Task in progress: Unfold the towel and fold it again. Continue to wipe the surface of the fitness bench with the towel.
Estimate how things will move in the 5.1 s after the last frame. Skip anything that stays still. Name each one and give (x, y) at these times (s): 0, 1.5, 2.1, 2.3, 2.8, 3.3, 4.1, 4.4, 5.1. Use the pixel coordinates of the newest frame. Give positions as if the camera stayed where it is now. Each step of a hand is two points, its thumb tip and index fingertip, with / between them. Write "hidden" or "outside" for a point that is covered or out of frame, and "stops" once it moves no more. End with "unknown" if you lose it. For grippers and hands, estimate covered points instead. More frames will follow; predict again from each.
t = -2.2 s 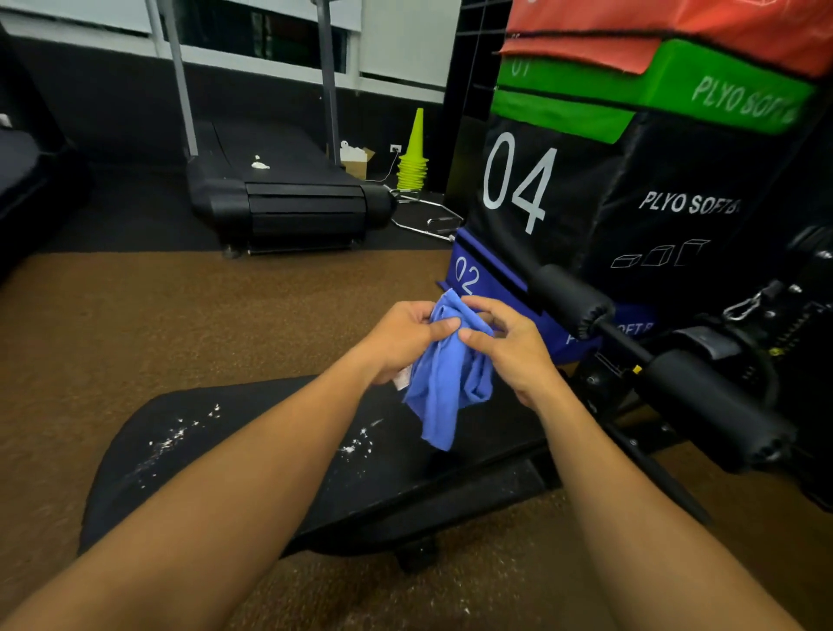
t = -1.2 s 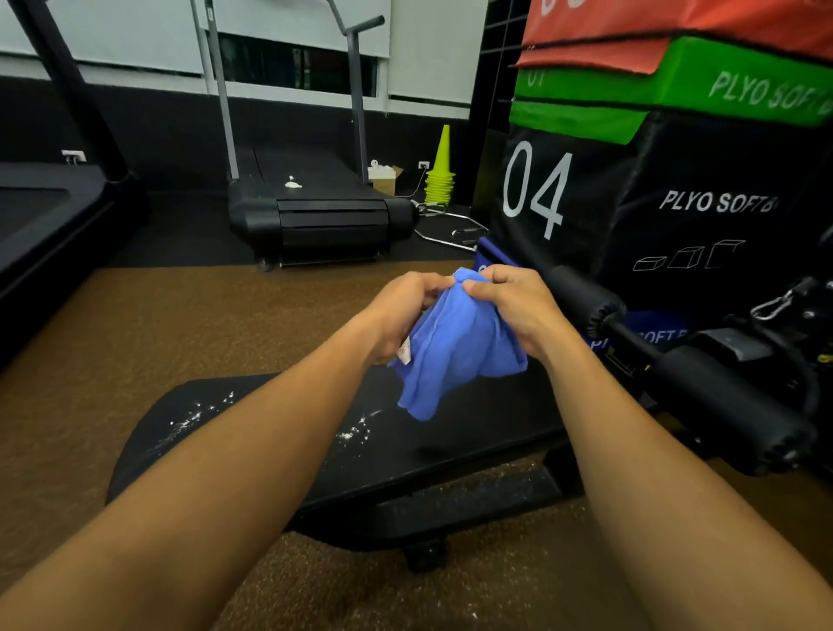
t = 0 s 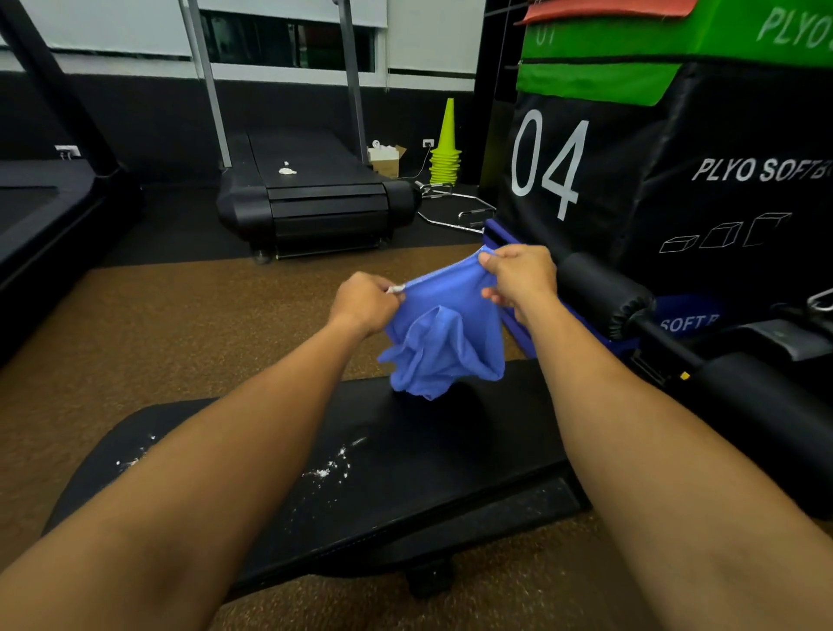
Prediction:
blue towel: (445, 325) (461, 278) (457, 355) (460, 406) (453, 399) (448, 401) (433, 388) (396, 411) (289, 481)
left hand: (397, 296)/(404, 299) (410, 207)/(416, 200) (411, 318)/(410, 326) (401, 399)/(407, 401) (414, 361)/(414, 365) (414, 348)/(398, 345) (317, 354)/(318, 376) (270, 365)/(276, 387) (194, 406)/(219, 422)
right hand: (481, 256)/(485, 262) (505, 190)/(501, 197) (512, 299)/(516, 299) (526, 381)/(529, 373) (497, 349)/(499, 356) (438, 377)/(441, 351) (402, 396)/(414, 393) (359, 425)/(375, 404) (234, 512)/(263, 473)

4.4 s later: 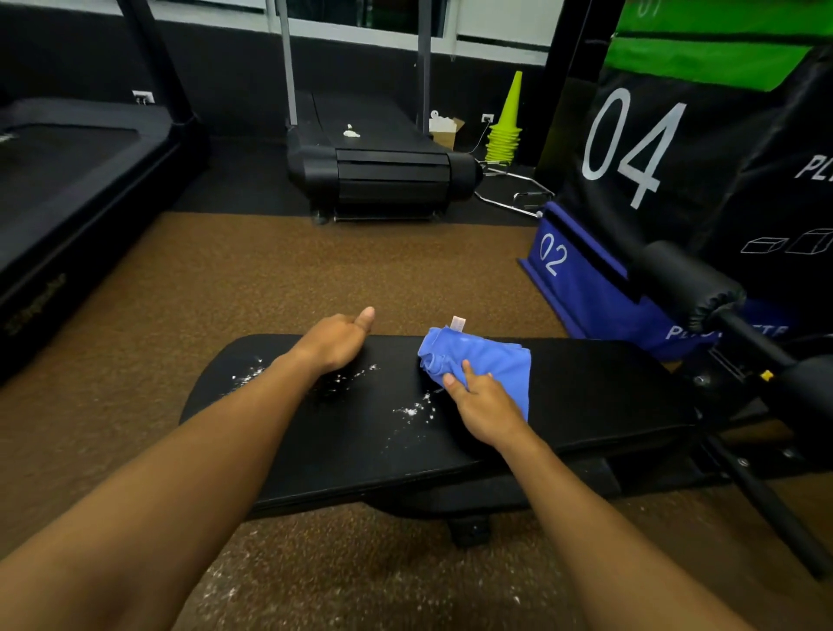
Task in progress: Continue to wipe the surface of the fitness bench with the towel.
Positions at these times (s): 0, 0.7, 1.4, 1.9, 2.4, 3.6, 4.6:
blue towel: (482, 367) (389, 412) (398, 402) (417, 384) (295, 386) (337, 343) (332, 438)
left hand: (370, 309)/(365, 332) (311, 334)/(321, 354) (219, 337)/(239, 339) (221, 345)/(232, 336) (210, 343)/(218, 333) (218, 344)/(223, 332) (226, 346)/(228, 336)
right hand: (448, 373)/(458, 358) (344, 429)/(362, 403) (360, 416)/(374, 379) (384, 389)/(404, 366) (270, 407)/(280, 372) (303, 342)/(317, 335) (306, 466)/(310, 419)

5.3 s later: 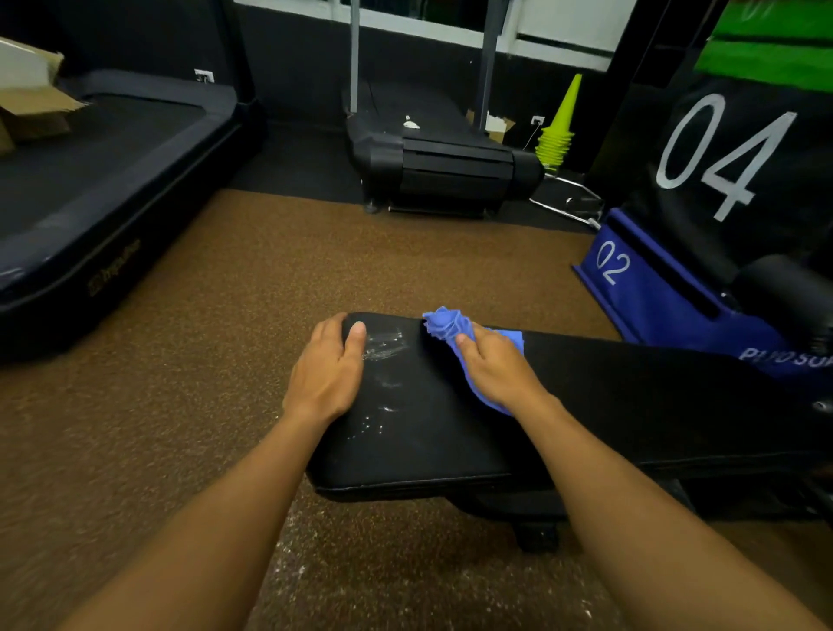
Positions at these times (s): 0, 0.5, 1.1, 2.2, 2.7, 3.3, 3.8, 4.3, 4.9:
blue towel: (471, 349) (503, 357) (586, 341) (509, 328) (496, 365) (600, 430) (482, 452) (599, 438) (576, 438)
left hand: (356, 322)/(346, 311) (461, 315)/(433, 289) (492, 326)/(494, 319) (353, 315)/(351, 320) (357, 317)/(351, 319) (355, 316)/(348, 323) (353, 315)/(349, 315) (398, 329)/(391, 322) (602, 447)/(590, 464)
right hand: (462, 336)/(456, 329) (512, 280)/(501, 315) (610, 294)/(604, 296) (508, 323)/(507, 337) (493, 383)/(502, 356) (594, 461)/(606, 418) (500, 502)/(489, 452) (606, 481)/(598, 440) (544, 504)/(553, 450)

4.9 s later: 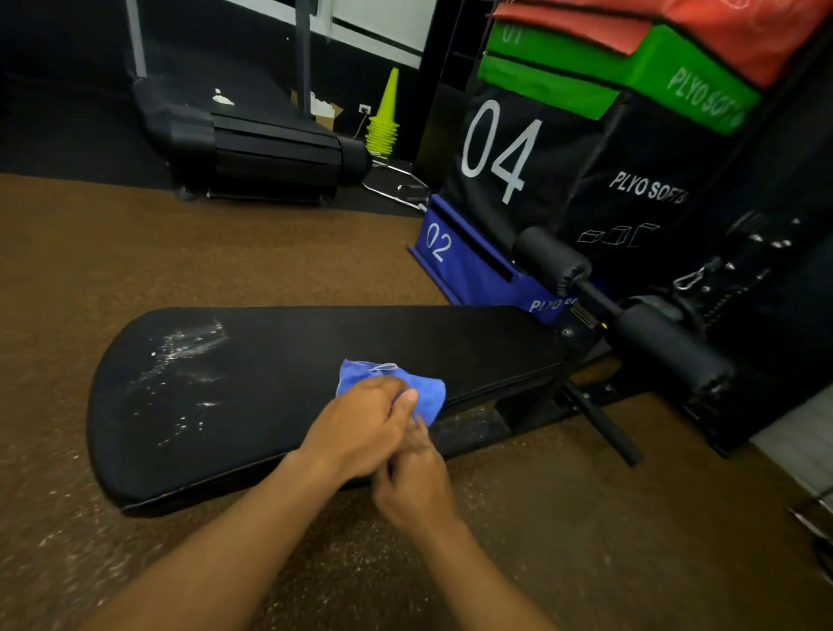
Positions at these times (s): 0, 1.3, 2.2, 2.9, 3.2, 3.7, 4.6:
blue towel: (393, 388) (424, 369) (195, 438) (204, 433) (207, 420) (193, 349) (158, 349)
left hand: (409, 389)/(406, 407) (436, 380)/(421, 370) (82, 343)/(131, 347) (36, 410)/(97, 398) (57, 411)/(104, 394) (42, 405)/(114, 392) (17, 412)/(100, 403)
right hand: (373, 450)/(378, 404) (406, 405)/(414, 376) (149, 475)/(178, 427) (169, 485)/(160, 418) (164, 442)/(147, 397) (149, 354)/(148, 321) (132, 366)/(134, 329)

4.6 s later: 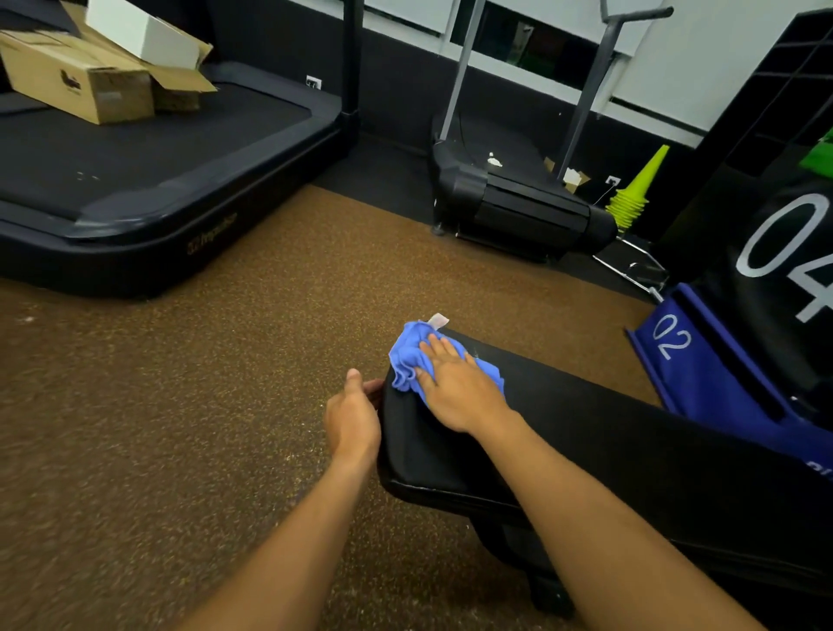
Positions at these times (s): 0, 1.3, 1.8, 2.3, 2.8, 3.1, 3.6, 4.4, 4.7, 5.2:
blue towel: (436, 360) (494, 348) (441, 333) (407, 347) (394, 391) (404, 434) (420, 474) (405, 475) (393, 433) (408, 424)
left hand: (352, 371)/(392, 386) (376, 341)/(408, 352) (376, 341)/(404, 356) (345, 352)/(360, 347) (344, 365)/(378, 373) (385, 396)/(399, 405) (410, 439)/(412, 430) (381, 429)/(377, 420) (367, 411)/(367, 405) (404, 411)/(406, 409)
right hand: (419, 367)/(424, 338) (489, 342)/(477, 349) (434, 330)/(423, 339) (376, 354)/(393, 366) (356, 435)/(365, 440) (365, 493)/(369, 481) (383, 537)/(382, 540) (410, 443)/(443, 431) (411, 425)/(430, 414) (496, 380)/(499, 398)

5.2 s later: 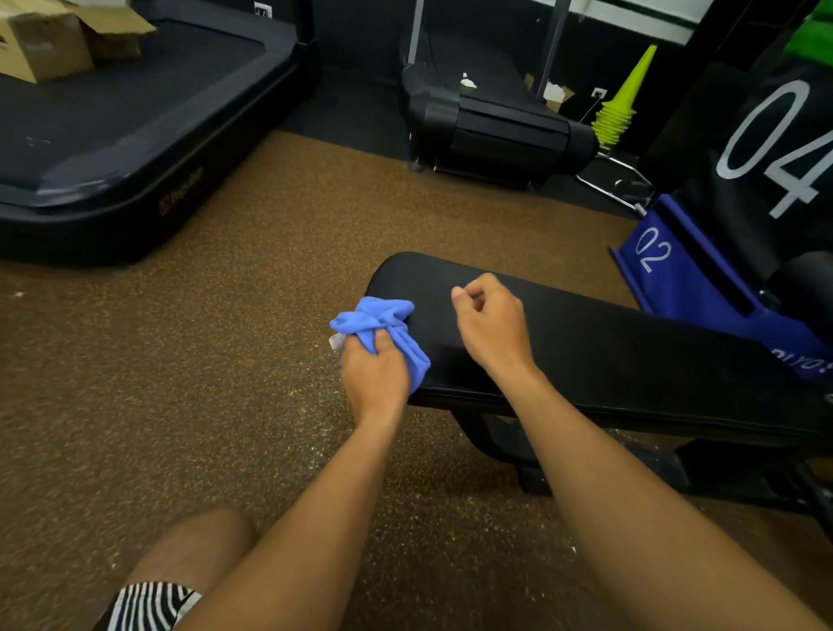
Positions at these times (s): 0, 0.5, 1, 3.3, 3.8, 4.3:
blue towel: (384, 336) (370, 328) (400, 351) (594, 404) (678, 409) (755, 451)
left hand: (378, 325)/(381, 323) (359, 310)/(367, 313) (426, 388)/(421, 353) (577, 377)/(578, 370) (659, 385)/(655, 385) (804, 407)/(807, 408)
right hand: (458, 287)/(463, 304) (516, 304)/(515, 322) (529, 304)/(525, 325) unknown

